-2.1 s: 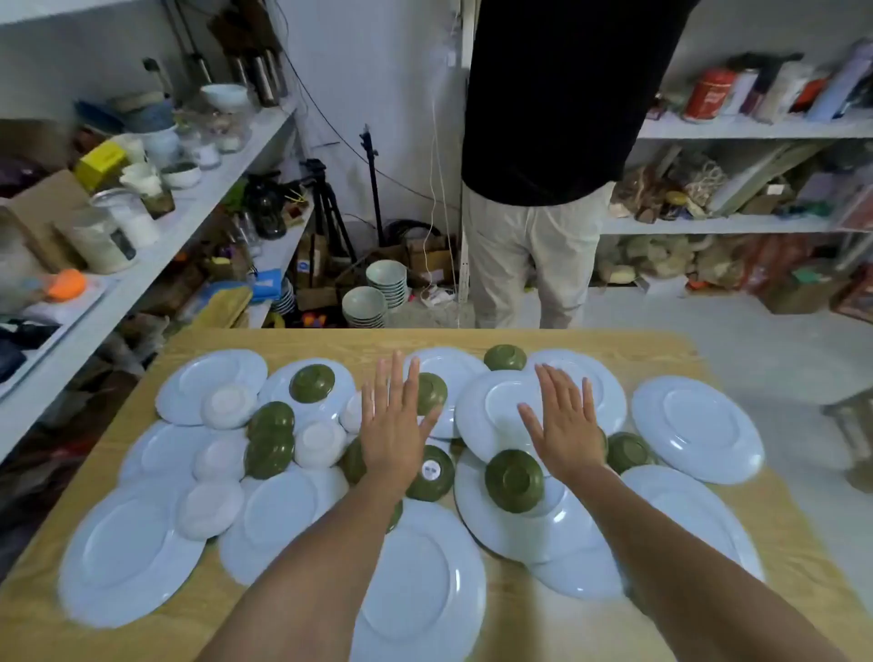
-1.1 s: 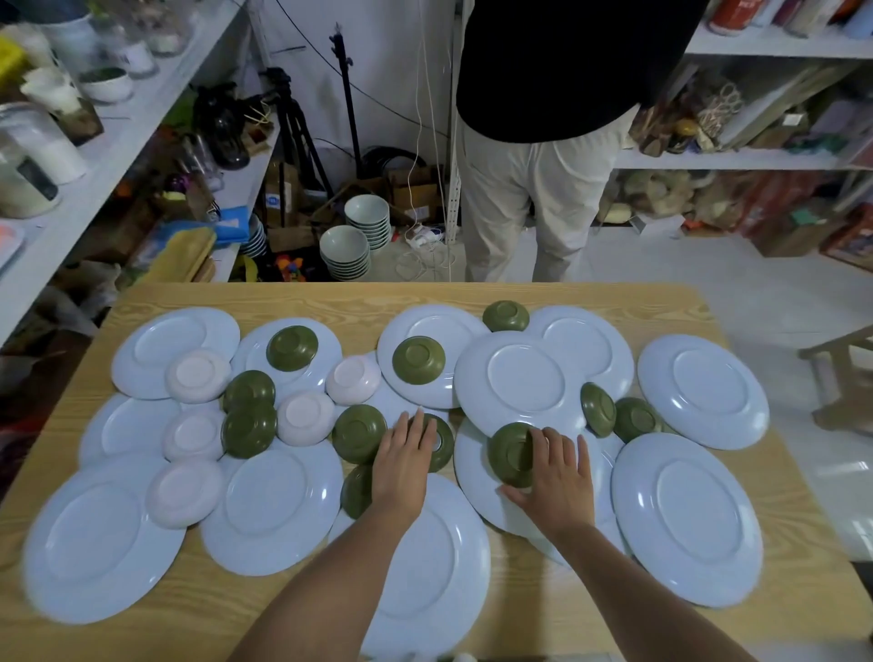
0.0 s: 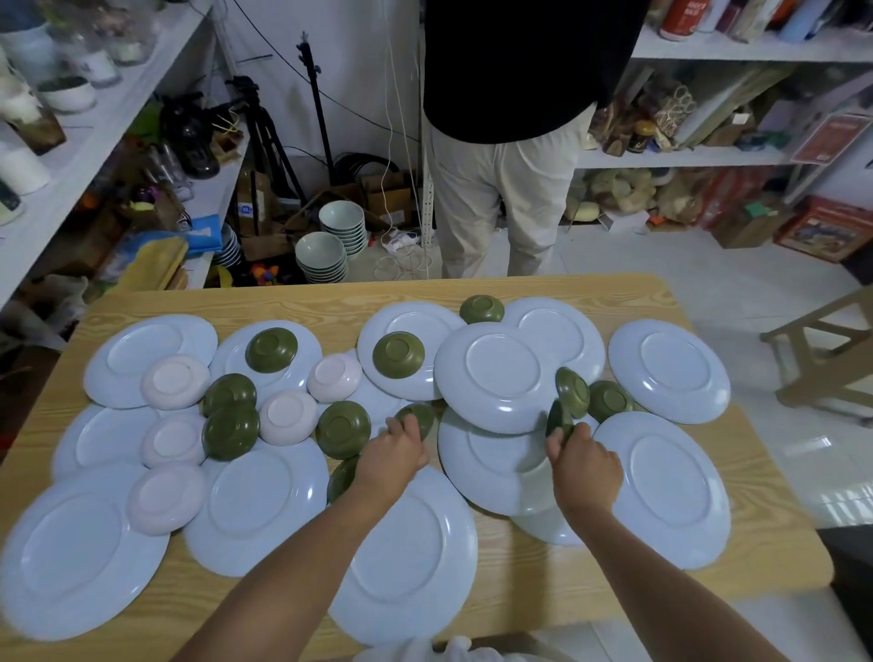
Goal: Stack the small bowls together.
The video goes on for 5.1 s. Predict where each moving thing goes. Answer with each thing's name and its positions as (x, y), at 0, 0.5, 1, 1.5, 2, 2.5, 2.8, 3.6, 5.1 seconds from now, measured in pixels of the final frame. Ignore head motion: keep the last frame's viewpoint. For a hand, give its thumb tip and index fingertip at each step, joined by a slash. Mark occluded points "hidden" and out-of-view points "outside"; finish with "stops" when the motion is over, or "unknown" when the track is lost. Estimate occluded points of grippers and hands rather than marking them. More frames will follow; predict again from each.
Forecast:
small green bowl: (416, 420) (406, 455) (461, 541) (508, 565) stops
small green bowl: (558, 420) (547, 496) (507, 560) hidden hidden hidden hidden hidden hidden
small green bowl: (572, 390) (572, 390) (572, 390) (572, 390) (572, 390) (572, 390) (574, 388) (576, 387) (554, 394)
left hand: (424, 492)/(405, 459) (389, 468)/(400, 481) (429, 553)/(442, 565) (471, 546)/(469, 567) (528, 433)/(520, 404) (587, 388)/(555, 367) (580, 388)/(554, 357) (552, 381)/(554, 376) (544, 391)/(550, 406)
right hand: (561, 430)/(569, 458) (578, 493)/(572, 522) (533, 554)/(533, 583) (578, 498)/(574, 527) (626, 417)/(629, 417) (639, 399)/(636, 394) (620, 395)/(615, 375) (617, 408)/(623, 387) (647, 402)/(646, 386)

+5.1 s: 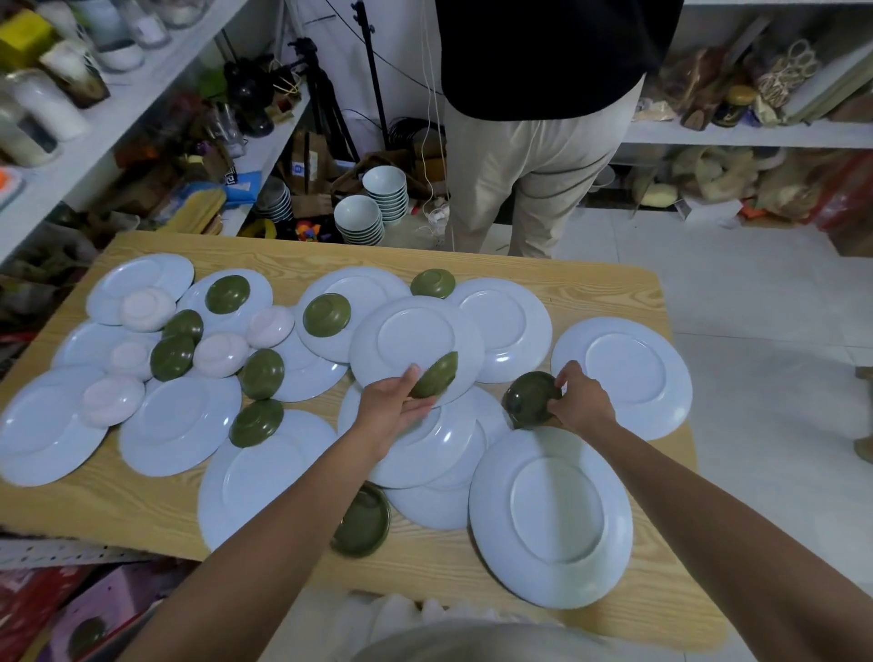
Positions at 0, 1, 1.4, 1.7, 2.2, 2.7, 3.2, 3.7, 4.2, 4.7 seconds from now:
small green bowl: (435, 375) (346, 510) (345, 528) hidden hidden hidden hidden hidden hidden hidden
small green bowl: (532, 399) (419, 435) (371, 500) (356, 516) stops
small green bowl: (256, 422) (256, 422) (256, 422) (256, 422) (256, 422) (256, 422) (261, 421) (275, 423) (239, 406) (236, 415)
small green bowl: (262, 373) (262, 373) (262, 373) (262, 373) (262, 373) (262, 373) (261, 372) (273, 379) (275, 371) (318, 369)
left hand: (418, 369)/(427, 386) (320, 508)/(311, 511) (303, 479)/(306, 512) (256, 469)/(264, 499) (203, 460)/(203, 431) (234, 431)/(231, 398) (249, 442)/(241, 399) (257, 466)/(248, 422) (206, 436)/(211, 412) (197, 432)/(205, 426)
right hand: (555, 405)/(560, 388) (444, 439)/(444, 432) (388, 490)/(391, 479) (363, 482)/(381, 475) (294, 426)/(319, 426) (270, 385)/(272, 360) (267, 381)/(243, 347) (307, 415)/(285, 383) (302, 393)/(293, 374) (329, 374)/(334, 388)

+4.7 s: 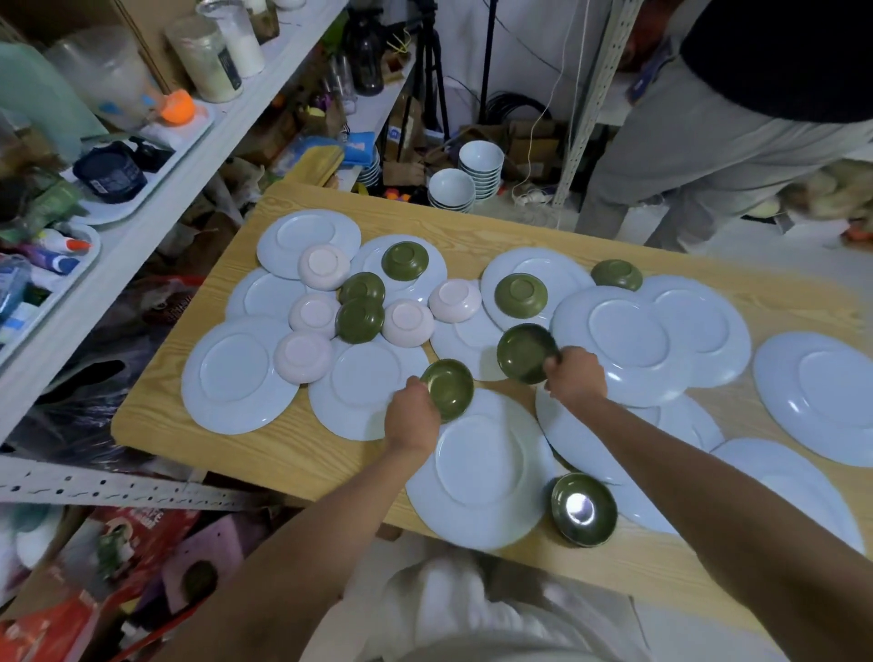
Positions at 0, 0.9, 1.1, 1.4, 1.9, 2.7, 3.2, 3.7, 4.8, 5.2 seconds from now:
small green bowl: (446, 389) (546, 458) (545, 455) (556, 476) (586, 505) stops
small green bowl: (527, 352) (604, 499) (596, 504) (591, 510) hidden hidden hidden hidden hidden hidden
small green bowl: (359, 321) (359, 321) (359, 321) (359, 321) (359, 321) (359, 321) (359, 321) (361, 323) (376, 316) (451, 337)
left hand: (414, 402)/(416, 397) (509, 440)/(518, 463) (514, 430)/(518, 453) (529, 443)/(527, 465) (559, 457)/(533, 473) (353, 332)/(335, 310) (338, 295)/(348, 269) (352, 286)/(359, 262) (347, 304)/(342, 298) (362, 311)/(353, 308)
right hand: (553, 360)/(552, 374) (644, 512)/(645, 546) (637, 518)/(630, 547) (624, 517)/(621, 551) (643, 497)/(636, 533) (394, 319)/(408, 310) (383, 324)/(357, 285) (401, 360)/(373, 321) (417, 352)/(409, 335) (479, 335)/(484, 357)

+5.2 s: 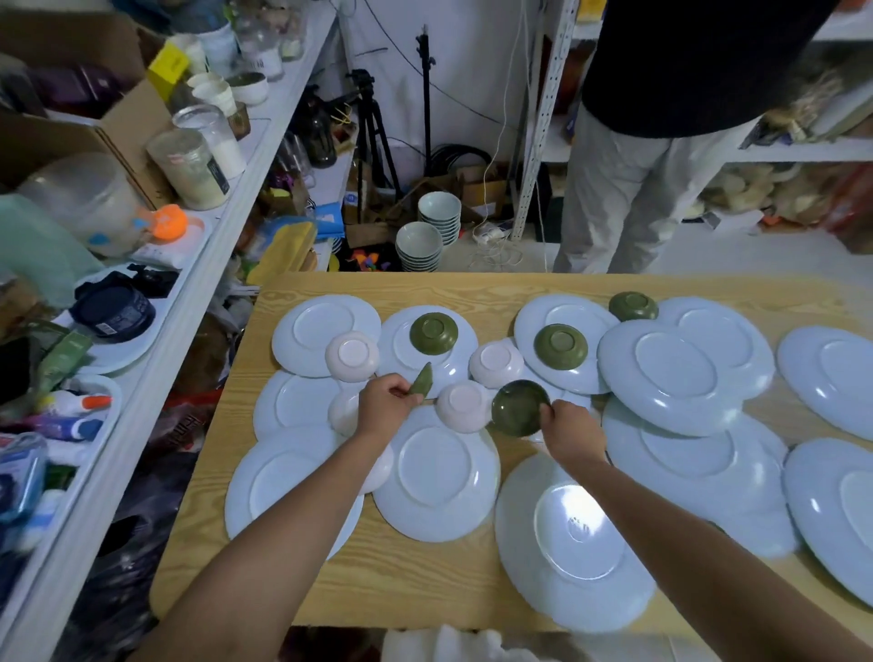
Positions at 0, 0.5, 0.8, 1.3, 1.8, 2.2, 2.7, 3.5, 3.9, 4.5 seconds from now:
small green bowl: (421, 381) (575, 452) (665, 520) (702, 546) (708, 553) stops
small green bowl: (520, 408) (711, 516) (748, 576) (742, 600) hidden hidden hidden hidden hidden hidden
small green bowl: (434, 333) (434, 333) (434, 333) (434, 333) (434, 333) (434, 333) (438, 332) (443, 344) (409, 333) (549, 410)
small green bowl: (561, 345) (561, 345) (561, 345) (561, 345) (561, 345) (561, 345) (558, 345) (553, 351) (584, 349) (685, 445)
left hand: (418, 400)/(412, 400) (576, 480)/(573, 484) (685, 553)/(673, 555) (709, 582)/(702, 572) (587, 523)/(584, 489) (492, 417)/(488, 392) (448, 346)/(425, 316) (456, 366)/(430, 348) (420, 328)/(407, 350) (527, 425)/(543, 436)
right hand: (546, 399)/(552, 420) (740, 507)/(741, 544) (773, 562)/(770, 592) (765, 574)/(744, 586) (757, 520)/(761, 541) (630, 413)/(634, 399) (552, 364)/(561, 312) (565, 393)/(575, 356) (607, 358)/(605, 370) (730, 452)/(742, 483)

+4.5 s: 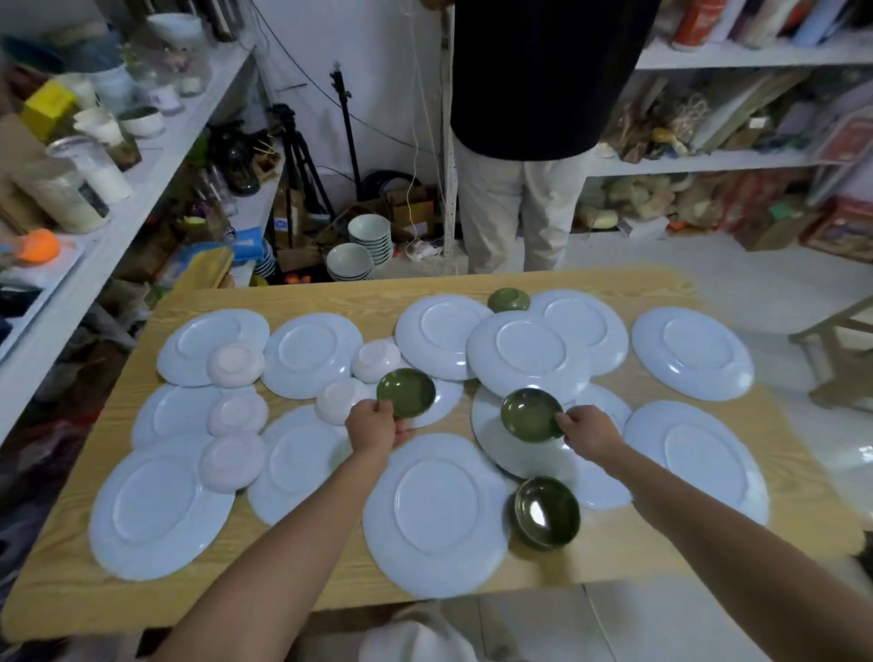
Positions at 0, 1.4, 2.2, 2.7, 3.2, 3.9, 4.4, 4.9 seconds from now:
small green bowl: (405, 393) (545, 519) (545, 519) (545, 519) (545, 519) (545, 519) (545, 519) hidden
small green bowl: (509, 300) (509, 300) (509, 300) (500, 293) (495, 281) (551, 354) (547, 500) (539, 503)
left hand: (381, 407)/(391, 416) (449, 394)/(435, 403) (431, 314)/(409, 299) (437, 313)/(418, 299) (418, 312)/(398, 297) (400, 384)/(380, 365) (385, 443)/(356, 417) (303, 472)/(273, 433)
right hand: (561, 415)/(566, 439) (586, 402)/(591, 431) (532, 295)/(519, 287) (510, 308)/(502, 281) (517, 287)/(510, 277) (572, 348)/(575, 370) (562, 471)/(555, 474) (516, 430)/(525, 438)

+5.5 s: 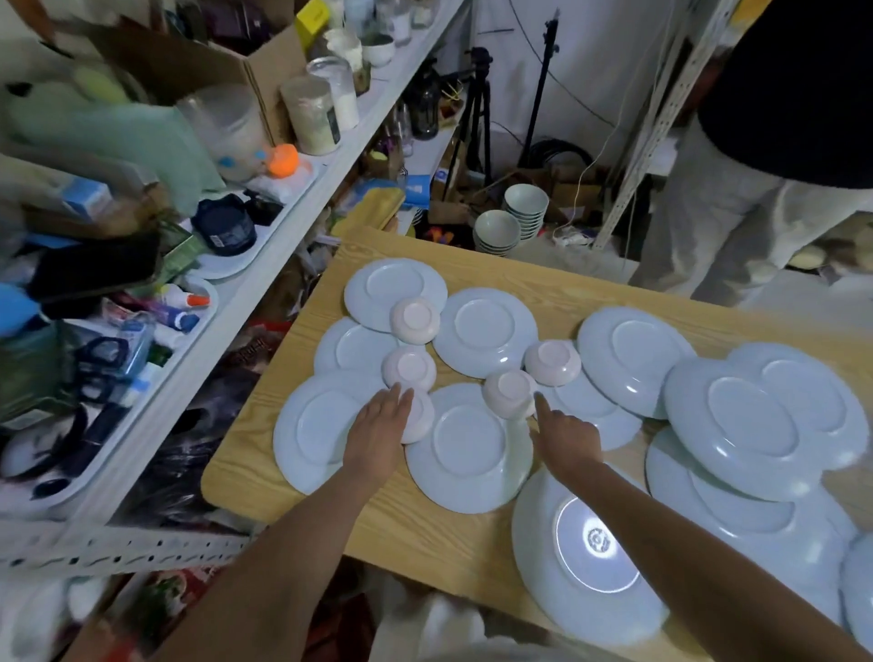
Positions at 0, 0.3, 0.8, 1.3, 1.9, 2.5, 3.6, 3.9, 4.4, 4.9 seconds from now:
small pale pink bowl: (412, 415) (419, 414) (415, 391) (413, 411) (400, 488) (381, 506) hidden hidden hidden hidden
small pale pink bowl: (509, 393) (509, 393) (507, 394) (506, 386) (509, 404) (420, 510) (397, 502) stops
small pale pink bowl: (408, 369) (408, 369) (408, 369) (408, 369) (408, 369) (408, 369) (408, 369) (416, 369) (419, 380) (421, 381)
left hand: (389, 451)/(402, 397) (397, 482)/(407, 416) (409, 405)/(394, 409) (383, 407)/(387, 430) (370, 478)/(373, 499) (368, 497)/(366, 531) (415, 387)/(408, 349) (414, 389)/(419, 347) (389, 405)/(405, 376) (396, 383)/(406, 372)
right hand: (529, 421)/(536, 380) (528, 414)/(521, 370) (556, 446)/(536, 404) (547, 438)/(541, 414) (547, 407)/(544, 413) (446, 487)/(451, 506) (560, 381)/(571, 353) (541, 380)/(559, 335) (563, 431)/(565, 393) (549, 379)/(563, 345)

